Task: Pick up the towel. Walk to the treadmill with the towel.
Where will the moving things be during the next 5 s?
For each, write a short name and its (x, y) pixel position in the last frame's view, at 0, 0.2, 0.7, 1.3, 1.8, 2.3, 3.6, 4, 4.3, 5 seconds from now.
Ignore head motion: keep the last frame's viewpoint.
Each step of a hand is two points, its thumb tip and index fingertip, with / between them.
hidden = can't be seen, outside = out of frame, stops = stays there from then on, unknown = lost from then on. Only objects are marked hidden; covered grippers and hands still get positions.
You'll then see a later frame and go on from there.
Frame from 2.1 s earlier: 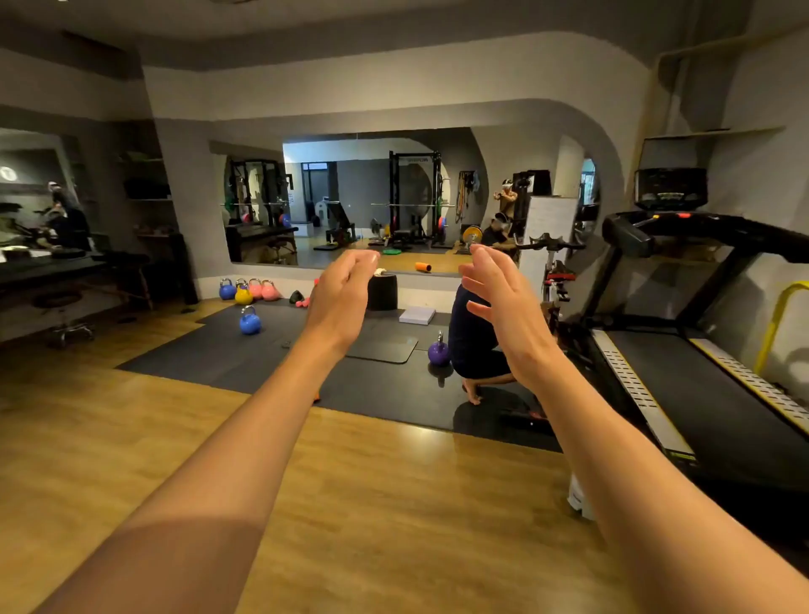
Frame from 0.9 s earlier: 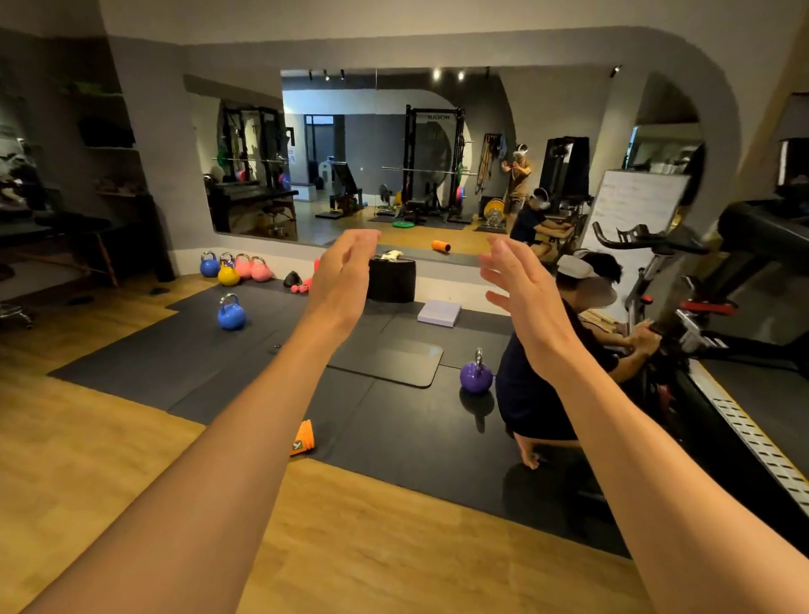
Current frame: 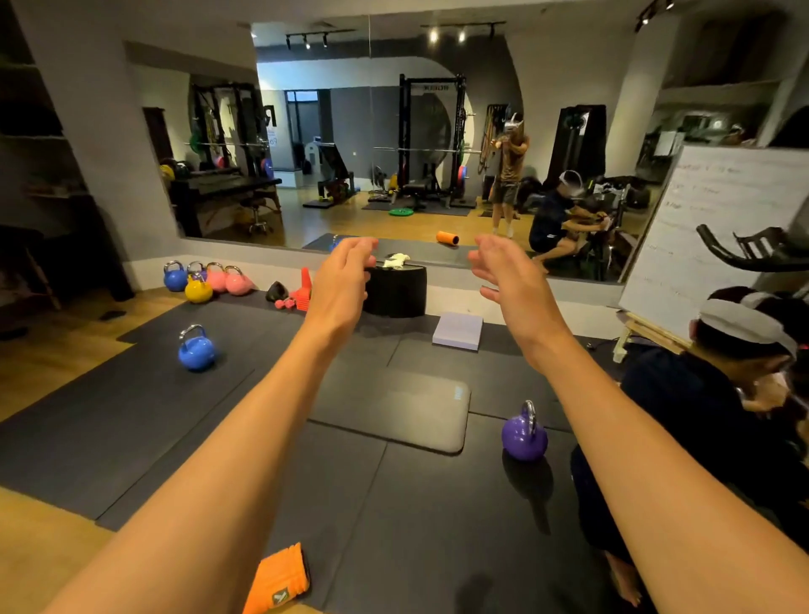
small white towel: (394, 263) (394, 263) (394, 263) (394, 263) (394, 263) (394, 263) (393, 265) (392, 265) (395, 246) (437, 193)
left hand: (365, 236)/(382, 238) (366, 220)/(377, 223) (367, 199)/(373, 202) (367, 186)/(370, 188) (375, 185)/(378, 187) (381, 197)/(383, 199) (389, 260)/(388, 263) (389, 263)/(385, 266) (390, 242)/(390, 244) (439, 188)/(444, 194)
right hand: (480, 232)/(471, 229) (445, 214)/(442, 214) (411, 199)/(408, 200) (395, 187)/(394, 189) (397, 186)/(397, 189) (399, 193)/(398, 195) (397, 263)/(402, 266) (397, 261)/(399, 264) (400, 241)/(402, 245) (443, 185)/(444, 188)

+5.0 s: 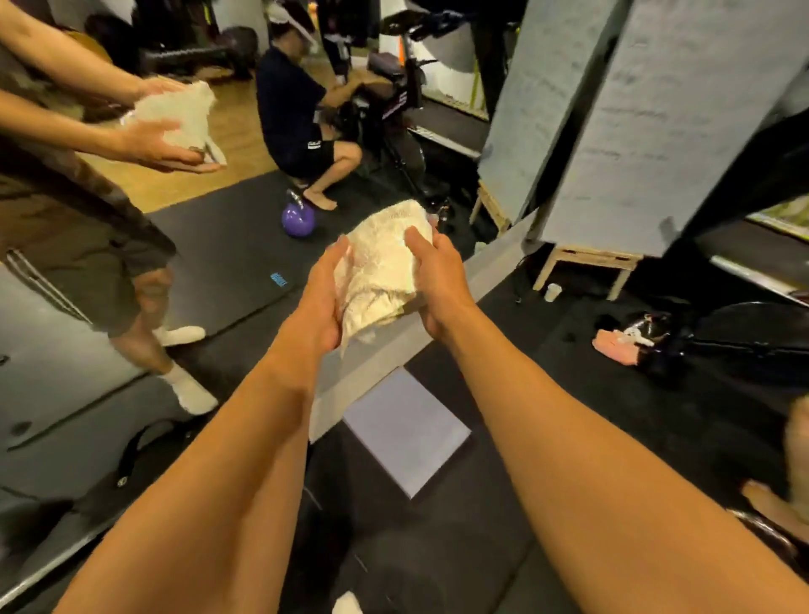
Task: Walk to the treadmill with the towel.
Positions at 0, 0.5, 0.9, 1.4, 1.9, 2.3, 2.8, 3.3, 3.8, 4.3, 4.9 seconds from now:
small white towel: (383, 268) outside outside hidden hidden hidden hidden hidden hidden outside outside
left hand: (371, 240)/(390, 249) outside outside unknown
right hand: (425, 232)/(422, 240) outside outside unknown

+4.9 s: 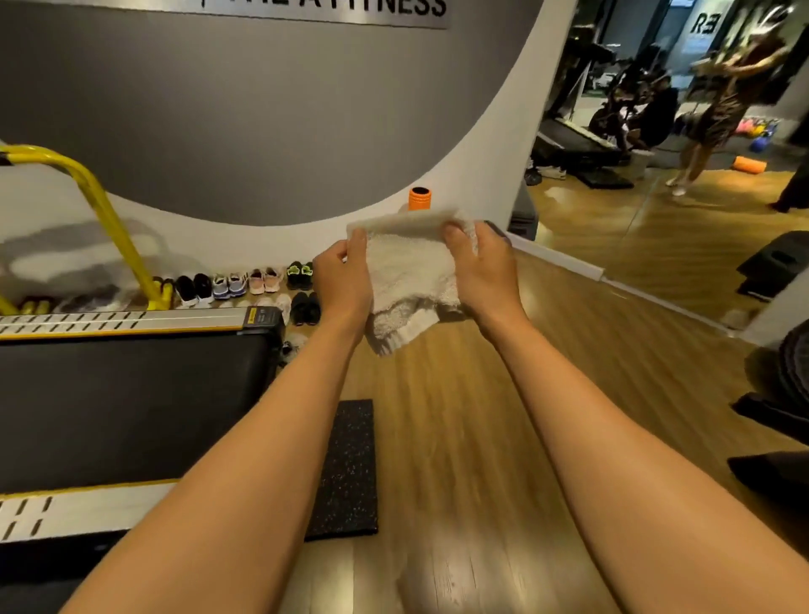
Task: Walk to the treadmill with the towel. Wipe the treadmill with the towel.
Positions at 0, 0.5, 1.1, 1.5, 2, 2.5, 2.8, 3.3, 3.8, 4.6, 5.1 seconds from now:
small white towel: (410, 272) (349, 206) (267, 180) (171, 195) (53, 172) outside outside outside outside outside outside
left hand: (358, 228)/(359, 267) (304, 181)/(314, 204) (211, 164)/(231, 182) (98, 185)/(130, 204) outside/(11, 177) outside outside outside outside outside outside
right hand: (455, 223)/(444, 234) (370, 170)/(367, 187) (275, 157)/(286, 168) (167, 163)/(189, 176) (53, 142)/(79, 162) outside outside outside outside outside outside

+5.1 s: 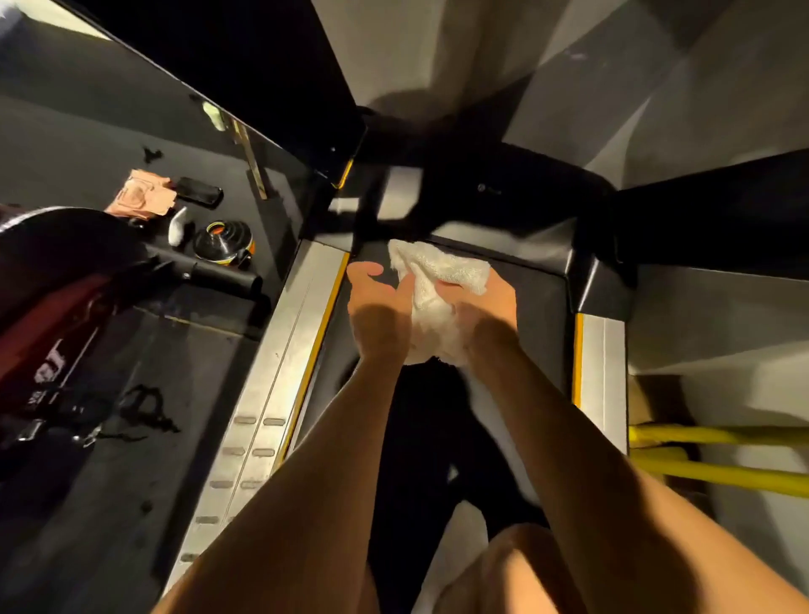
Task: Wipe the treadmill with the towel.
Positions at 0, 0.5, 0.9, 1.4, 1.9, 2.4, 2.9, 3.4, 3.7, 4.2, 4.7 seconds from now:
small white towel: (432, 299) (408, 305) (394, 295) (388, 291) (386, 267) (391, 255) (387, 246) (391, 258) (403, 253) (411, 279) (442, 295)
left hand: (406, 278)/(393, 277) (393, 285)/(395, 288) (368, 290)/(370, 291) (351, 278)/(346, 271) (346, 283)/(340, 267) (354, 281)/(342, 263) (350, 279)/(342, 259) (349, 280)/(341, 260) (347, 282)/(342, 262) (351, 288)/(344, 266) (404, 306)/(399, 282)
right hand: (431, 277)/(433, 267) (403, 286)/(400, 284) (382, 302)/(388, 292) (382, 286)/(389, 274) (389, 271)/(385, 265) (384, 254)/(381, 258) (383, 250)/(375, 240) (388, 270)/(379, 261) (402, 263)/(392, 256) (400, 291)/(396, 290) (436, 306)/(435, 299)

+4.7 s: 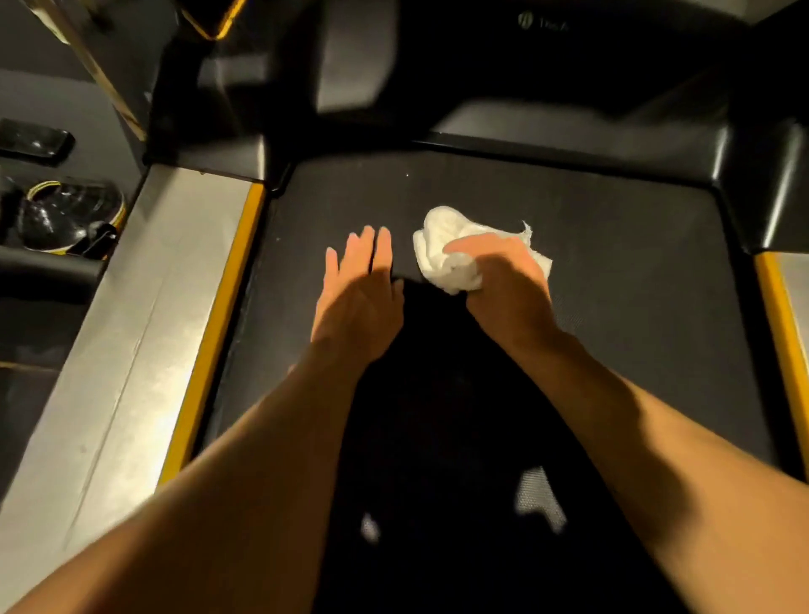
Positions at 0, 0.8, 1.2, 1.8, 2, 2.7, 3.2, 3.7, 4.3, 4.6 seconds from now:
small white towel: (473, 249) (502, 219) (537, 199) (609, 171) (588, 200) (677, 204) (619, 224) (504, 217) (477, 217) (369, 217)
left hand: (392, 283)/(376, 232) (403, 286)/(379, 242) (407, 286)/(382, 242) (406, 283)/(378, 242) (407, 284)/(379, 243) (406, 283)/(379, 242) (406, 286)/(380, 243) (408, 286)/(381, 243) (255, 256)/(220, 230) (256, 247)/(221, 229)
right hand: (463, 273)/(457, 259) (515, 234)/(494, 226) (527, 232)/(512, 211) (620, 186)/(607, 166) (597, 226)/(568, 206) (675, 227)/(663, 207) (602, 248)/(606, 217) (475, 240)/(478, 209) (454, 242)/(457, 203) (328, 265)/(347, 230)

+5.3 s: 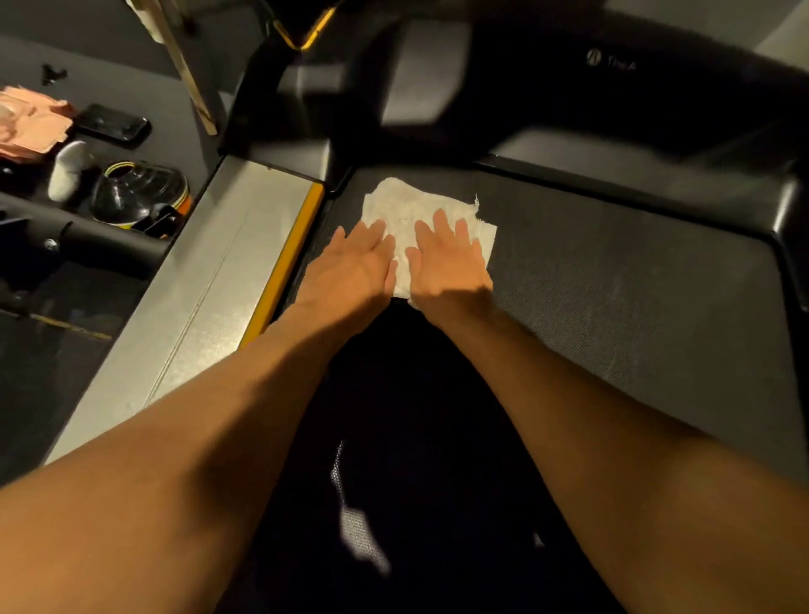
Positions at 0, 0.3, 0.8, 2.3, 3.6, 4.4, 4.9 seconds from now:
small white towel: (422, 233) (412, 244) (420, 244) (575, 282) (631, 334) (597, 313) (613, 302)
left hand: (393, 253)/(389, 236) (398, 284)/(387, 260) (417, 283)/(402, 245) (560, 296)/(568, 250) (599, 282)/(551, 284) (580, 312)/(571, 287) (602, 333)/(605, 308)
right hand: (411, 250)/(422, 217) (394, 298)/(402, 250) (427, 268)/(415, 241) (580, 295)/(582, 276) (704, 317)/(712, 314) (625, 316)/(633, 281) (652, 313)/(666, 291)

